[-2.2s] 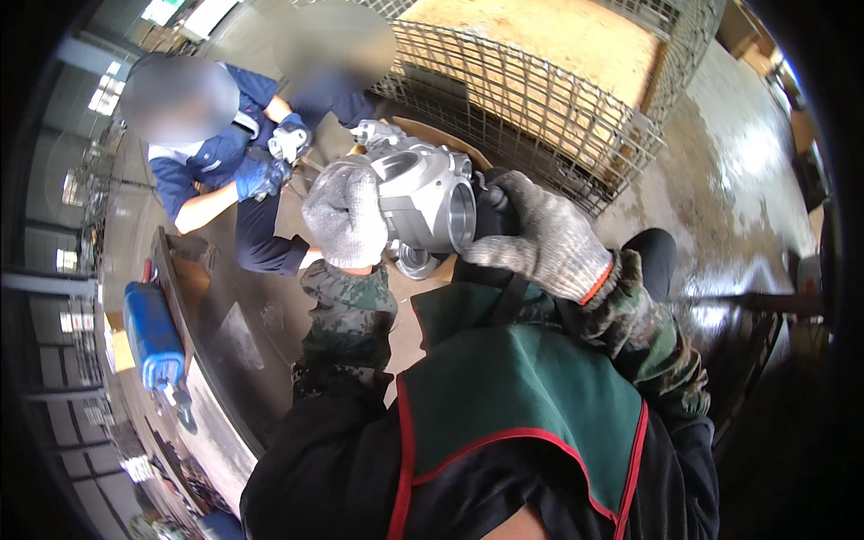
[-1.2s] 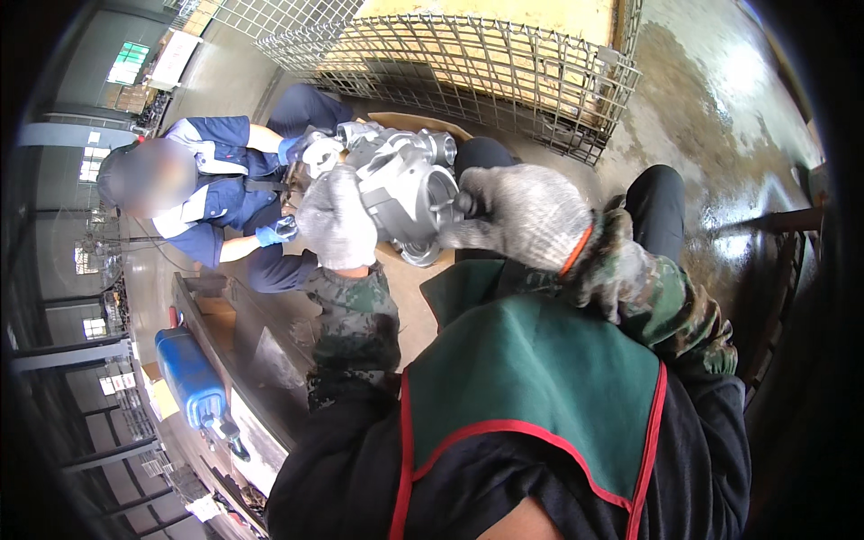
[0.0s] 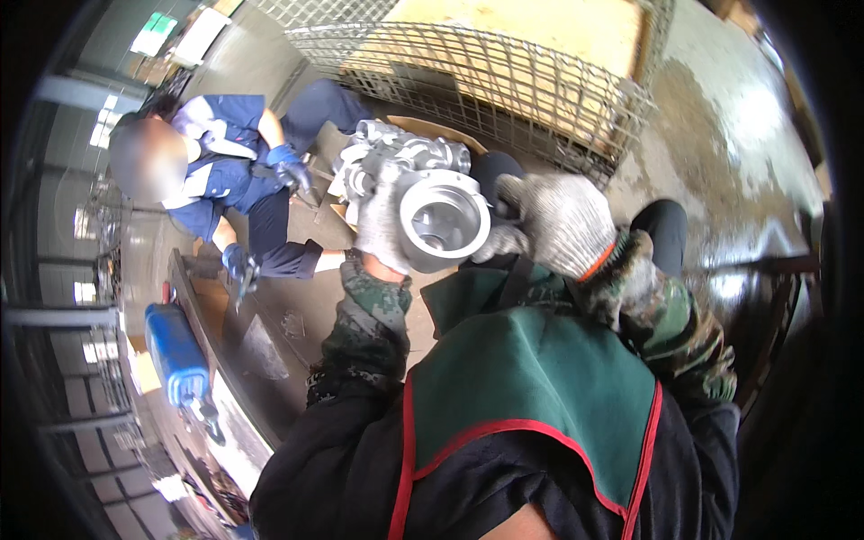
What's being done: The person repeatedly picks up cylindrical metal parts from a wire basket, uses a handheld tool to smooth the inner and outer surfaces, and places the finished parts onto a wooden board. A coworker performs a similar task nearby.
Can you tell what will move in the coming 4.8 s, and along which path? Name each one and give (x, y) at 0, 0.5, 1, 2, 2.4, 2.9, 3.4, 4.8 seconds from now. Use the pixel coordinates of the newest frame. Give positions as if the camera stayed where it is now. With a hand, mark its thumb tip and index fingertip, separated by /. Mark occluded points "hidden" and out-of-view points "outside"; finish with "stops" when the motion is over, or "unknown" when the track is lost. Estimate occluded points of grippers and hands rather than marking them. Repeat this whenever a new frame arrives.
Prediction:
silver cylindrical metal housing: (437, 216) (460, 238) (471, 230) (463, 170) (483, 180) (496, 195) (498, 207) (528, 224)
dark handheld deburring tool: (502, 208) (528, 219) (532, 213) (532, 187) (550, 188) (544, 200) (555, 206) (583, 197)
left hand: (387, 166)/(424, 161) (410, 239)/(454, 182) (435, 234)/(442, 212) (473, 210)/(447, 161) (489, 214)/(494, 171) (490, 218)/(488, 173) (476, 211)/(495, 203) (513, 205)/(531, 184)
right hand: (480, 258)/(512, 209) (510, 271)/(526, 214) (511, 267)/(539, 216) (511, 197)/(528, 201) (533, 214)/(552, 181) (532, 241)/(552, 193) (546, 244)/(566, 201) (571, 222)/(565, 216)

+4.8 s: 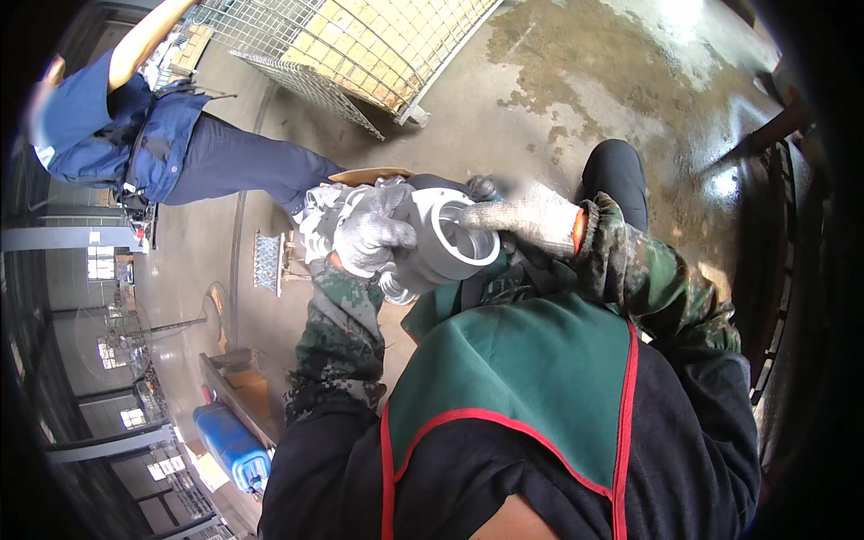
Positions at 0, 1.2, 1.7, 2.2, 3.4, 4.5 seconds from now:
silver cylindrical metal housing: (437, 238) (424, 183) (448, 213) (386, 226) (493, 197) (678, 368)
dark handheld deburring tool: (481, 189) (481, 178) (473, 174) (521, 206) (530, 143) hidden
left hand: (413, 229)/(430, 200) (400, 204)/(392, 172) (420, 231)/(422, 194) (373, 255)/(373, 247) (490, 206)/(496, 204) (634, 367)/(637, 360)
right hand: (470, 220)/(477, 212) (492, 194)/(491, 176) (493, 177)/(491, 162) (526, 214)/(518, 207) (528, 154)/(528, 148) (235, 483)/(241, 481)

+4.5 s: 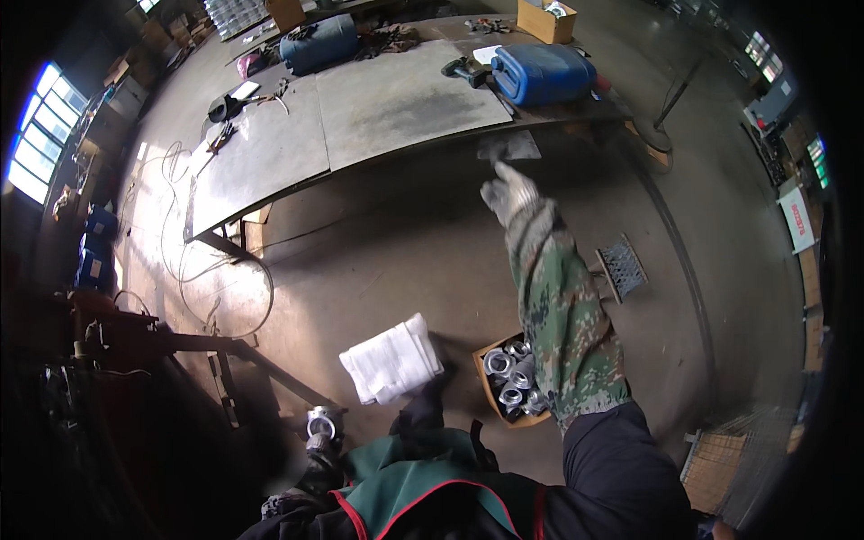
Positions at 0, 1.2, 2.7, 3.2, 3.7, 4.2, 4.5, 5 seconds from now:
silver cylindrical metal housing: (321, 425) (512, 424) (514, 372) (449, 464) outside outside outside outside
silver cylindrical metal housing: hidden hidden (543, 424) (540, 409) (451, 426) (330, 430) (171, 521) hidden
left hand: (344, 412)/(344, 412) (523, 415)/(514, 405) (507, 374)/(506, 368) (437, 473)/(443, 464) outside outside outside outside
right hand: (497, 171)/(495, 178) (557, 401)/(561, 405) (569, 399)/(558, 399) (557, 379)/(551, 379) (493, 426)/(487, 427) (302, 428)/(301, 433) (154, 512)/(155, 508) unknown

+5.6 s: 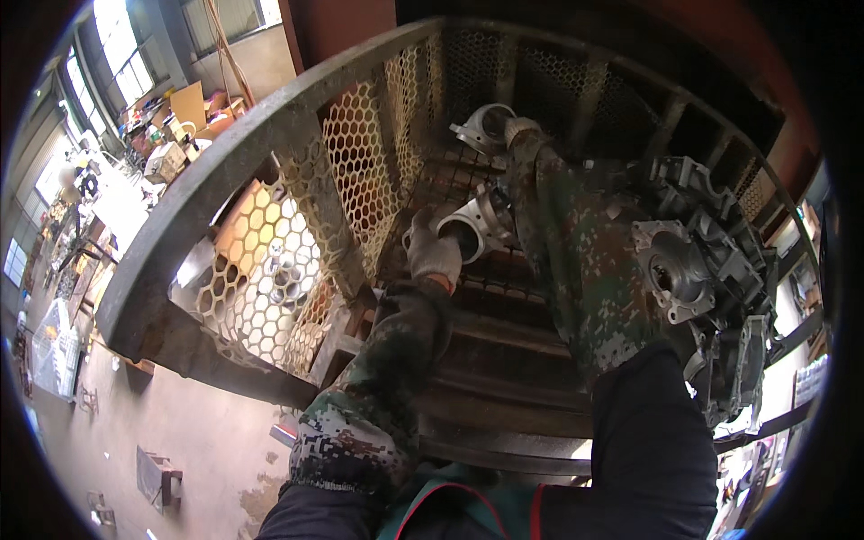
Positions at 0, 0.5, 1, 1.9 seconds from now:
silver cylindrical metal housing: (478, 224) (459, 241) (449, 251) (454, 248)
silver cylindrical metal housing: (486, 130) (434, 169) stops
flat ribbed metal casting: hidden (599, 174) (536, 121) (585, 148)
flat metal casting with round hole: (522, 205) (522, 205) (522, 205) (505, 166)
left hand: (446, 234)/(425, 208) (445, 239)/(424, 205) (425, 268)/(415, 217) (430, 257)/(419, 212)
right hand: (503, 139)/(507, 135) (542, 210)/(537, 197) (565, 122)/(553, 109) (521, 183)/(520, 170)

